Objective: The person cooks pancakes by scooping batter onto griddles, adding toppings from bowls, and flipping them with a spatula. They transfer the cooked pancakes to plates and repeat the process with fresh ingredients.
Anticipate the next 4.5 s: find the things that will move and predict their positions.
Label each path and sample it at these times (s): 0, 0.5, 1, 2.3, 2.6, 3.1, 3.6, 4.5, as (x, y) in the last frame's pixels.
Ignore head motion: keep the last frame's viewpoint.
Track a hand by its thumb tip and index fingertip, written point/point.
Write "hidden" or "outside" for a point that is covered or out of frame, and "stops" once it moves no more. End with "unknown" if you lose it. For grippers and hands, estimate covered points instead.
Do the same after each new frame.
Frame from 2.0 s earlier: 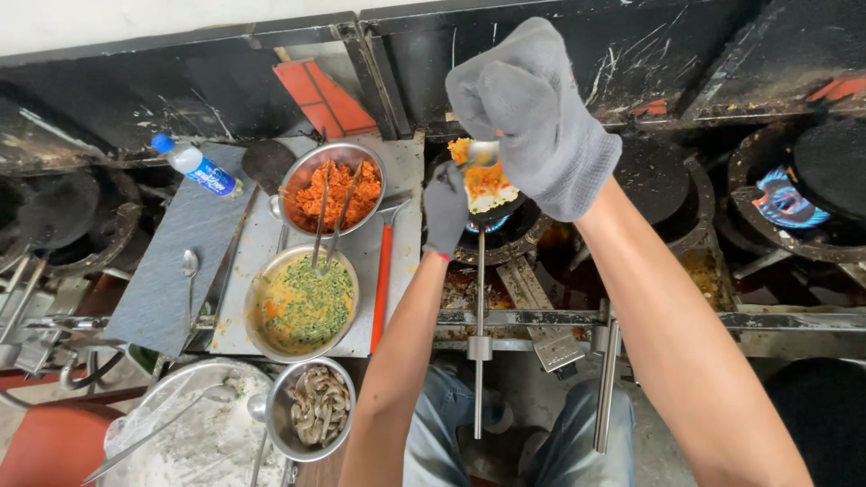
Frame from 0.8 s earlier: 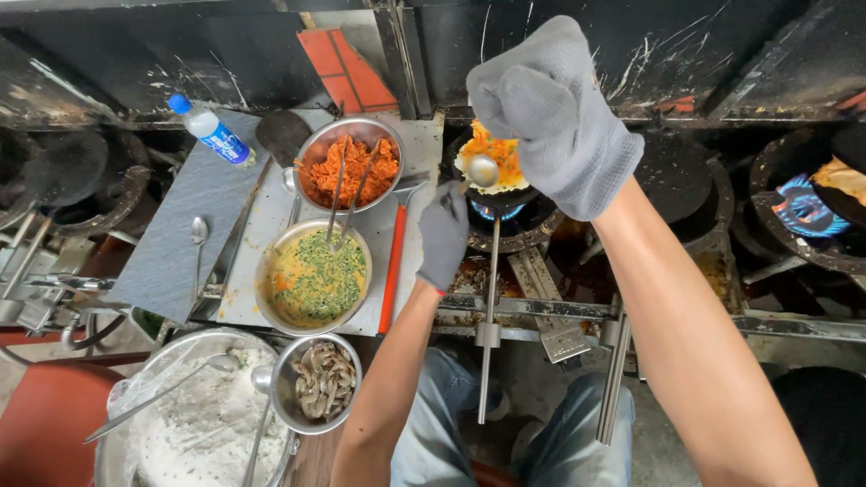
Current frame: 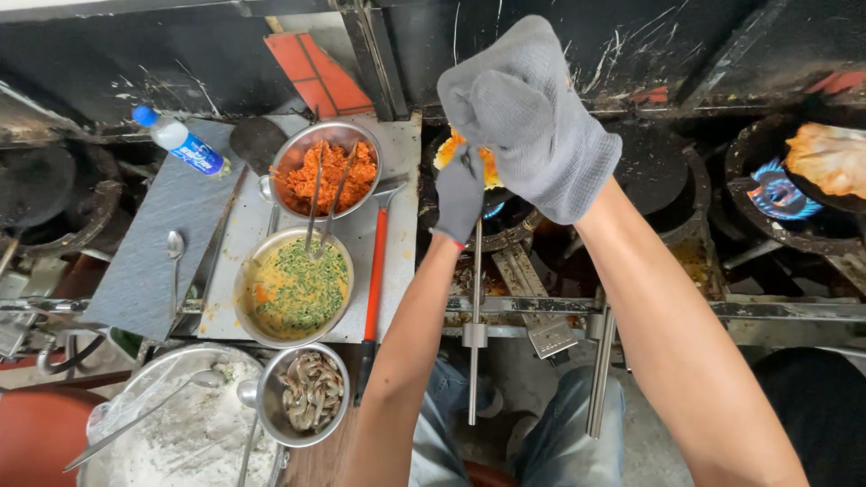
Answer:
steel ladle for egg batter: (458, 169) (446, 157) hidden (420, 208) (431, 214) (252, 374) (263, 348) (263, 348)
black long-handled griddle press: (483, 202) (485, 207) (479, 215) (453, 236) (448, 240) (448, 226) (457, 218) (460, 217)
left hand: (474, 149)/(471, 146) (444, 176)/(443, 168) (441, 138)/(442, 150) (424, 242)/(422, 224) (442, 247)/(439, 227) (251, 396)/(257, 376) (464, 432)/(457, 413) (464, 416)/(466, 427)
right hand: (468, 97)/(507, 132) (481, 93)/(518, 133) (486, 101)/(518, 144) (483, 249)/(511, 248) (488, 247)/(517, 248) (448, 409)/(453, 412) (463, 411)/(461, 406) (460, 392)/(459, 386)

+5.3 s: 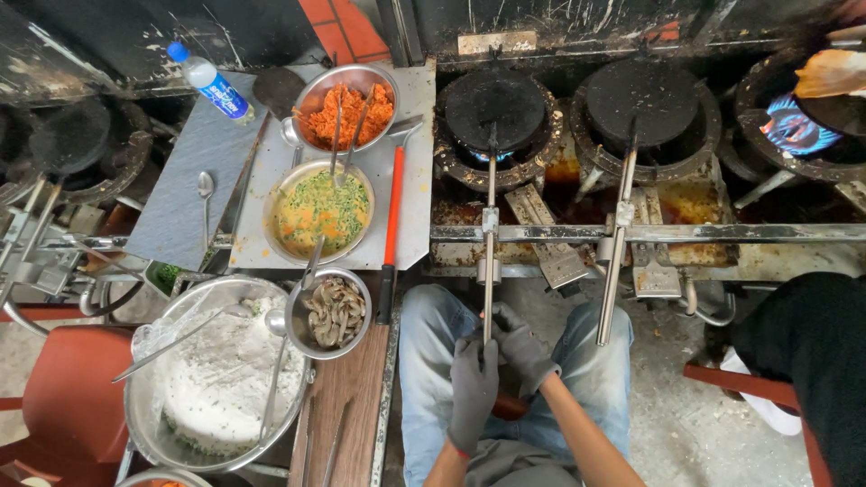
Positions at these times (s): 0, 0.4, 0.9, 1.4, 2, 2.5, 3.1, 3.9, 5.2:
black long-handled griddle press: (492, 143) (489, 145) (487, 148) (485, 148) (485, 148) (485, 148) (494, 132) (496, 133) (494, 161)
long steel tongs: (322, 444) (322, 444) (322, 444) (322, 444) (319, 455) (345, 379) (402, 143) (415, 127) (370, 411)
left hand: (492, 343)/(490, 354) (491, 345)/(490, 355) (493, 347)/(490, 353) (421, 308)/(395, 293) (331, 486)/(302, 480) (380, 379)/(372, 336) (384, 153)/(385, 158) (393, 147)/(394, 153) (361, 463)/(350, 443)
right hand: (485, 322)/(481, 318) (485, 323)/(481, 320) (488, 325)/(483, 320) (498, 321)/(482, 324) (422, 380)/(431, 343) (491, 327)/(508, 302) (480, 326)/(485, 315) (482, 324)/(489, 314) (486, 339)/(498, 314)

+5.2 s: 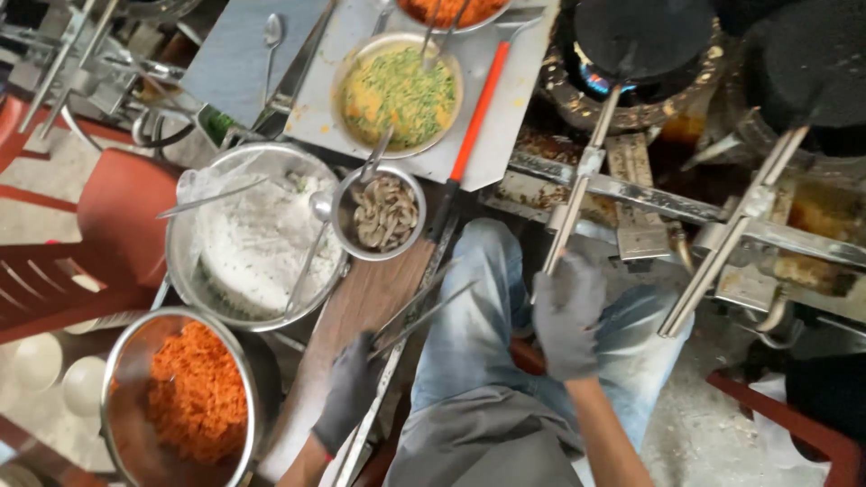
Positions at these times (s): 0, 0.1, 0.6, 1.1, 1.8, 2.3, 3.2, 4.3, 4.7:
black long-handled griddle press: (624, 68) (624, 68) (609, 75) (615, 53) (626, 18) (623, 51) (631, 56) (576, 100) (576, 100)
yellow pancake with orange topping: hidden hidden hidden hidden outside outside outside (409, 252) (62, 453)
long steel tongs: (413, 314) (356, 352) (336, 348) (336, 348) (336, 348) (336, 348) (514, 218) (334, 340) outside
red-handled spatula: (475, 122) (475, 122) (463, 132) (498, 175) (566, 123) (521, 97) (469, 174) stops
left hand: (383, 356)/(376, 337) (346, 389)/(335, 371) (449, 238)/(428, 208) (473, 266)/(466, 259) (543, 208)/(535, 193) (517, 180)/(506, 172) (489, 263)/(495, 256) (386, 359)/(380, 328) outside
right hand: (541, 274)/(563, 252) (557, 276)/(574, 253) (515, 280)/(536, 281) (530, 259)/(538, 262) (549, 208)/(545, 216) (693, 86)/(657, 115) (783, 112)/(751, 103) (544, 305)/(534, 293) (463, 333)/(464, 322)

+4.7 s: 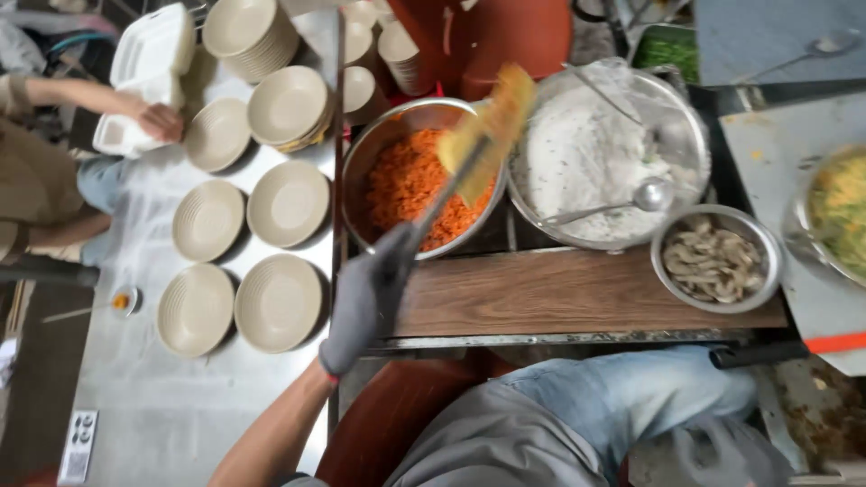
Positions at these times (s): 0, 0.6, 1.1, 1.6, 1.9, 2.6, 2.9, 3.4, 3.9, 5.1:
yellow pancake with orange topping: (489, 133) (303, 104) (303, 99) (303, 99) (303, 99) (303, 99) (303, 99) (303, 99) (303, 99) hidden
long steel tongs: (436, 210) (277, 168) (257, 185) (547, 295) (559, 292) stops
steel ladle for flour: (609, 207) (609, 207) (609, 207) (609, 207) (642, 200) (641, 222) (605, 208) (612, 191) (673, 189) outside
left hand: (412, 251)/(408, 225) (279, 174)/(287, 173) (254, 215)/(233, 237) (525, 291)/(528, 265) (612, 205)/(612, 184) (626, 240)/(636, 229) (585, 188)/(594, 196) (584, 187)/(595, 186) (621, 173)/(633, 182) outside
right hand: (678, 419)/(693, 419) (444, 377)/(447, 368) (453, 369)/(452, 360) (561, 364)/(565, 355) (746, 459)/(745, 445) (792, 461)/(796, 457) (787, 461)/(793, 457) (780, 470)/(782, 470) (741, 457)/(748, 474) unknown

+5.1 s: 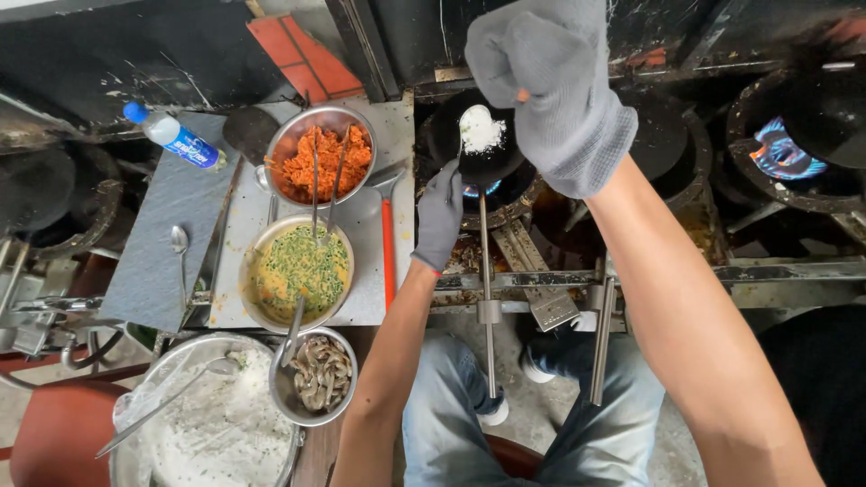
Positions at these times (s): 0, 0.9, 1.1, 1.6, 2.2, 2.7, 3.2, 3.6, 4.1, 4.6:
black long-handled griddle press: (482, 173) (486, 178) (491, 180) (445, 208) (440, 224) (452, 206) (450, 205) (457, 207) stops
steel ladle for flour: (463, 149) (461, 141) (462, 150) (195, 366) (201, 483) stops
short steel tongs: (325, 185) (325, 185) (325, 185) (325, 185) (325, 185) (283, 173) (288, 184) (281, 205) (273, 210) (322, 208)
left hand: (459, 179)/(458, 160) (440, 153)/(447, 148) (444, 163)/(449, 156) (169, 455)/(187, 424) (206, 380)/(173, 374) (283, 215)/(280, 206) (280, 219)/(278, 210) (263, 247)/(260, 240) (254, 258)/(250, 245) (303, 265)/(296, 241)
right hand: (510, 34)/(544, 91) (496, 57)/(536, 116) (515, 55)/(545, 115) (496, 214)/(526, 236) (511, 257)/(540, 271) (543, 253)/(575, 258) (529, 246)/(578, 253) (540, 224)/(575, 238) (519, 202)/(574, 224) (513, 158)/(565, 185)

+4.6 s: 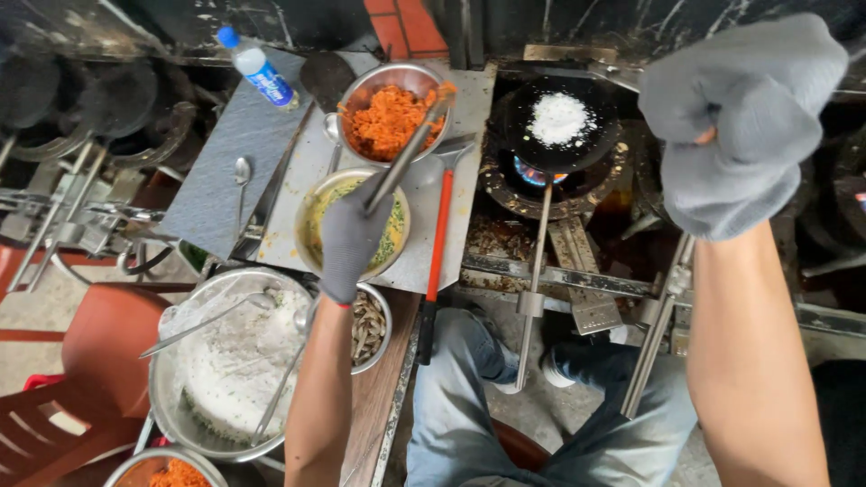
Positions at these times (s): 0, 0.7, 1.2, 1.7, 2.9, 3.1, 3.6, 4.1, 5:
black long-handled griddle press: (553, 160) (586, 130) (577, 137) (560, 152) (536, 157) (543, 153) (537, 144) (541, 163) (545, 161)
short steel tongs: (407, 152) (548, 126) (545, 116) (441, 141) (375, 142) stops
left hand: (391, 198)/(387, 175) (521, 170)/(515, 149) (520, 165)/(511, 143) (441, 181)/(425, 175) (515, 398)/(513, 380) (524, 370)/(522, 357) (523, 284)/(507, 265) (534, 333)/(527, 332) (525, 340)/(520, 329)
right hand: (680, 95)/(728, 131) (781, 56)/(744, 97) (688, 68)/(728, 95) (677, 156)/(714, 170) (507, 308)/(512, 308) (519, 318)/(522, 308) (524, 281)/(535, 279) (510, 274)/(512, 283) (508, 302)/(512, 313)

